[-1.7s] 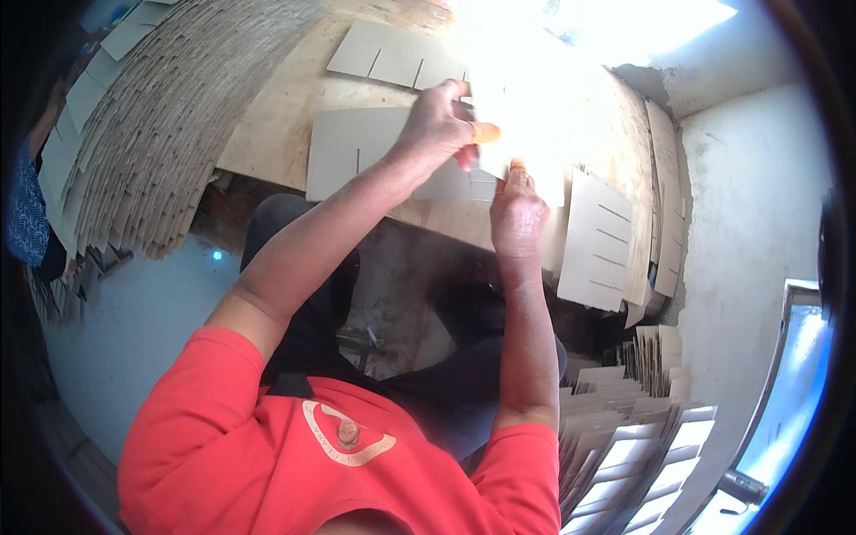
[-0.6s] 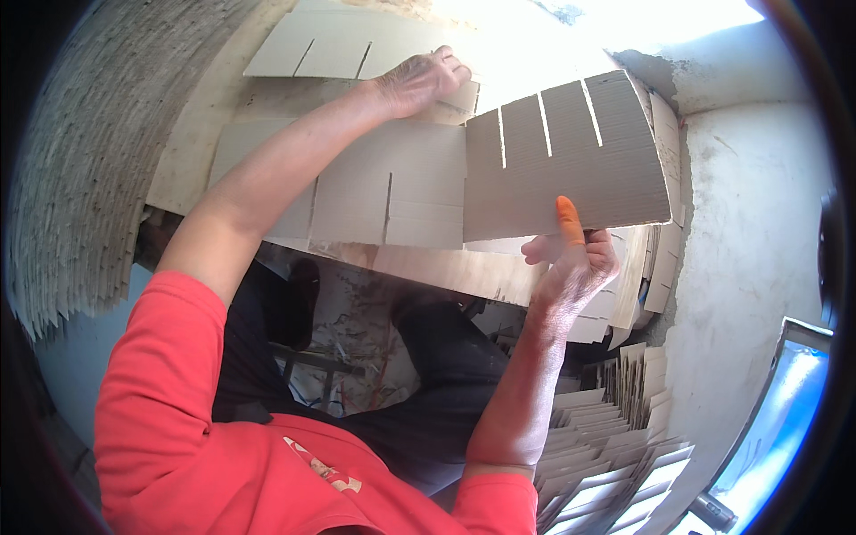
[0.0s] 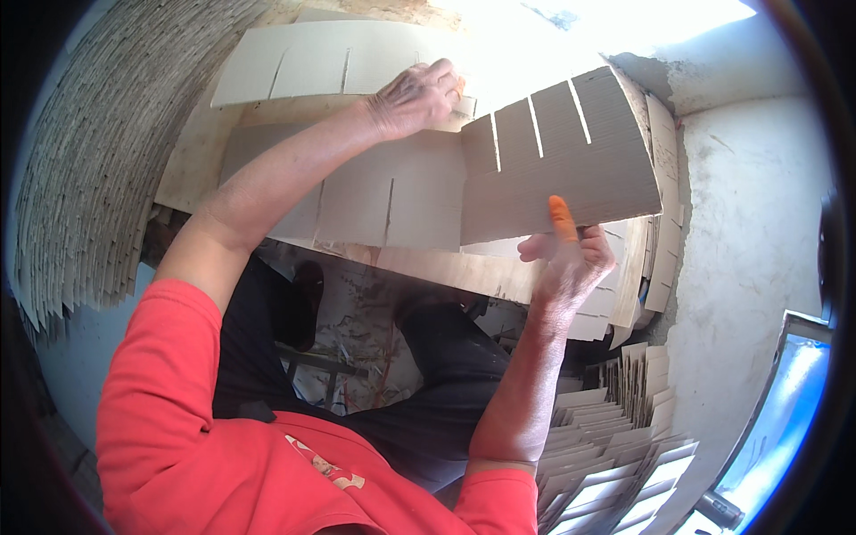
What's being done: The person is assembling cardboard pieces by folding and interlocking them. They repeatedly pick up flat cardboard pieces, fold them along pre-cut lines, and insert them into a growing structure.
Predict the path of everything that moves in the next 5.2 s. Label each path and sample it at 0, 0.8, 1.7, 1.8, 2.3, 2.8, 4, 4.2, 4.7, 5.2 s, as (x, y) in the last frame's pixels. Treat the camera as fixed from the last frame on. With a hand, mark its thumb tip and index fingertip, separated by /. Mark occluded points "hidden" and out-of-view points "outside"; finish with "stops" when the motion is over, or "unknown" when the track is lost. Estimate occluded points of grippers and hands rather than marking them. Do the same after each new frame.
short slotted cardboard divider: (559, 160) (570, 157) (577, 163) (576, 161) (573, 155) (570, 152) (593, 170) (590, 179) (594, 186) (593, 189)
long slotted cardboard strip: (368, 187) (295, 180) hidden hidden hidden hidden hidden hidden hidden hidden
long slotted cardboard strip: (354, 60) (356, 112) (394, 177) (392, 176) (390, 180) (383, 180) (289, 172) hidden hidden hidden
long slotted cardboard strip: (361, 15) (361, 15) (361, 15) (371, 46) (369, 40) (350, 41) (383, 107) (384, 166) (405, 195) (405, 197)
long slotted cardboard strip: hidden hidden hidden hidden hidden hidden hidden (362, 60) (369, 68) (346, 31)
left hand: (446, 99)/(460, 85) (459, 201)/(464, 191) (429, 88)/(431, 89) (431, 85)/(433, 86) (444, 77)/(433, 74) (443, 66)/(458, 57) (484, 214)/(490, 210) (494, 276)/(497, 254) (450, 89)/(434, 76) (438, 1)/outside
right hand: (561, 201)/(555, 203) (557, 197)/(553, 199) (561, 216)/(558, 209) (560, 217)/(557, 203) (559, 214)/(549, 200) (548, 208)/(543, 206) (576, 214)/(576, 214) (576, 229)/(575, 228) (576, 237)/(575, 243) (572, 242)/(574, 241)

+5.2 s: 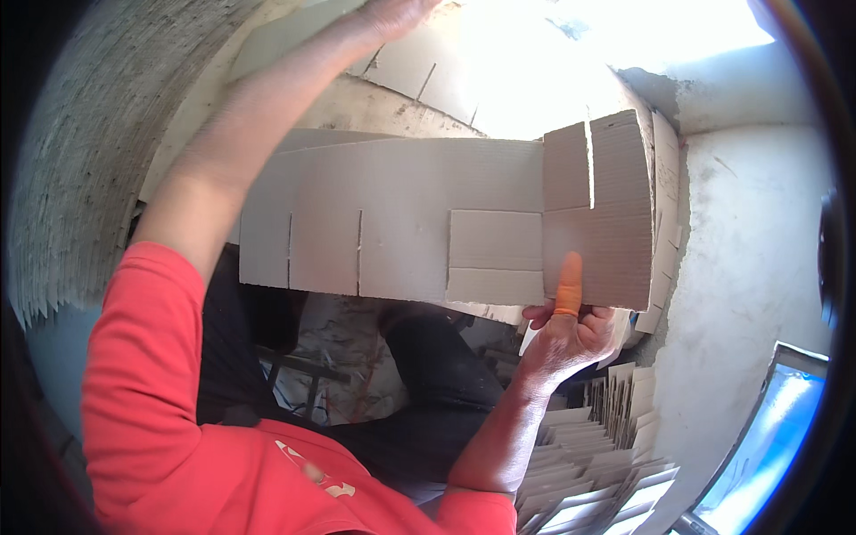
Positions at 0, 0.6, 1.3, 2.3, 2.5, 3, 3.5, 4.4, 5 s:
short slotted cardboard divider: (595, 217) (578, 187) (588, 194) (637, 247) (632, 244) (631, 235) (588, 222) (487, 167) (499, 191)
long slotted cardboard strip: hidden hidden hidden hidden hidden hidden (283, 434) (280, 238) (279, 360)
long slotted cardboard strip: hidden hidden hidden hidden hidden hidden (358, 277) (327, 153) (309, 221)
long slotted cardboard strip: (391, 221) (371, 217) (371, 235) hidden hidden hidden (389, 215) (343, 113) (315, 145)
long slotted cardboard strip: (341, 27) (373, 5) (377, 14) (409, 251) (411, 246) (411, 240) (414, 166) (333, 96) (319, 97)
long slotted cardboard strip: (421, 74) (421, 74) (421, 74) (369, 55) (374, 50) (366, 54) (292, 73) stops
left hand: (442, 0)/outside (483, 45)/(489, 42) (488, 103)/(496, 99) (415, 111)/(415, 85) (431, 103)/(426, 86) (417, 100)/(413, 100) (258, 278)/(291, 164) (177, 165)/(188, 135) (156, 98)/(160, 68)
right hand: (568, 272)/(570, 271) (549, 253)/(555, 246) (561, 240)/(583, 229) (597, 340)/(633, 307) (595, 335)/(612, 313) (596, 323)/(613, 302) (641, 189)/(652, 145) (490, 242)/(517, 188) (534, 287)/(553, 250)

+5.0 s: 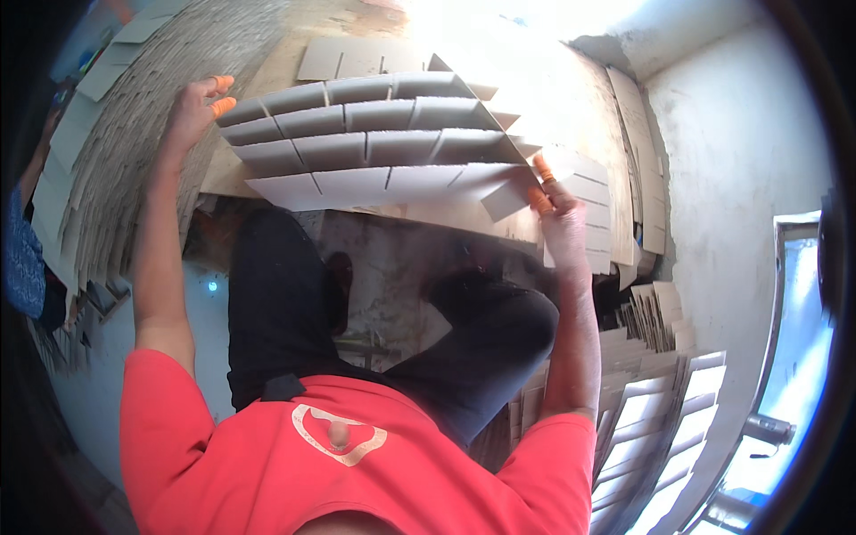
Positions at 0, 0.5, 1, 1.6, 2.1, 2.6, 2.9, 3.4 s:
long slotted cardboard strip: (381, 186) (400, 187) (400, 187) (385, 194) (363, 192) stops
long slotted cardboard strip: (374, 150) (388, 149) (388, 149) (388, 149) (327, 149) (357, 155) stops
long slotted cardboard strip: (364, 118) (379, 114) (379, 114) (379, 114) (379, 114) (284, 127) (283, 126) (360, 120)
long slotted cardboard strip: (358, 91) (374, 85) (323, 97) (323, 97) (323, 97) (323, 97) (323, 97) (352, 88)
short slotted cardboard divider: (583, 203) (576, 207) (646, 131) (501, 109) (465, 108) (457, 104) (432, 109) (406, 126)
left hand: (228, 100)/(227, 80) (288, 98)/(281, 93) (363, 171)/(367, 136) (388, 183)/(388, 178) (393, 188)/(391, 175) (368, 112)/(357, 106) (369, 115)/(359, 107) (351, 80)/(352, 73)
right hand: (535, 194)/(539, 160) (538, 244)/(555, 238) (683, 198)/(693, 170) (600, 152)/(592, 106) (538, 139)/(546, 85) (538, 133)/(549, 72) (511, 138)/(514, 77) (467, 190)/(449, 125)

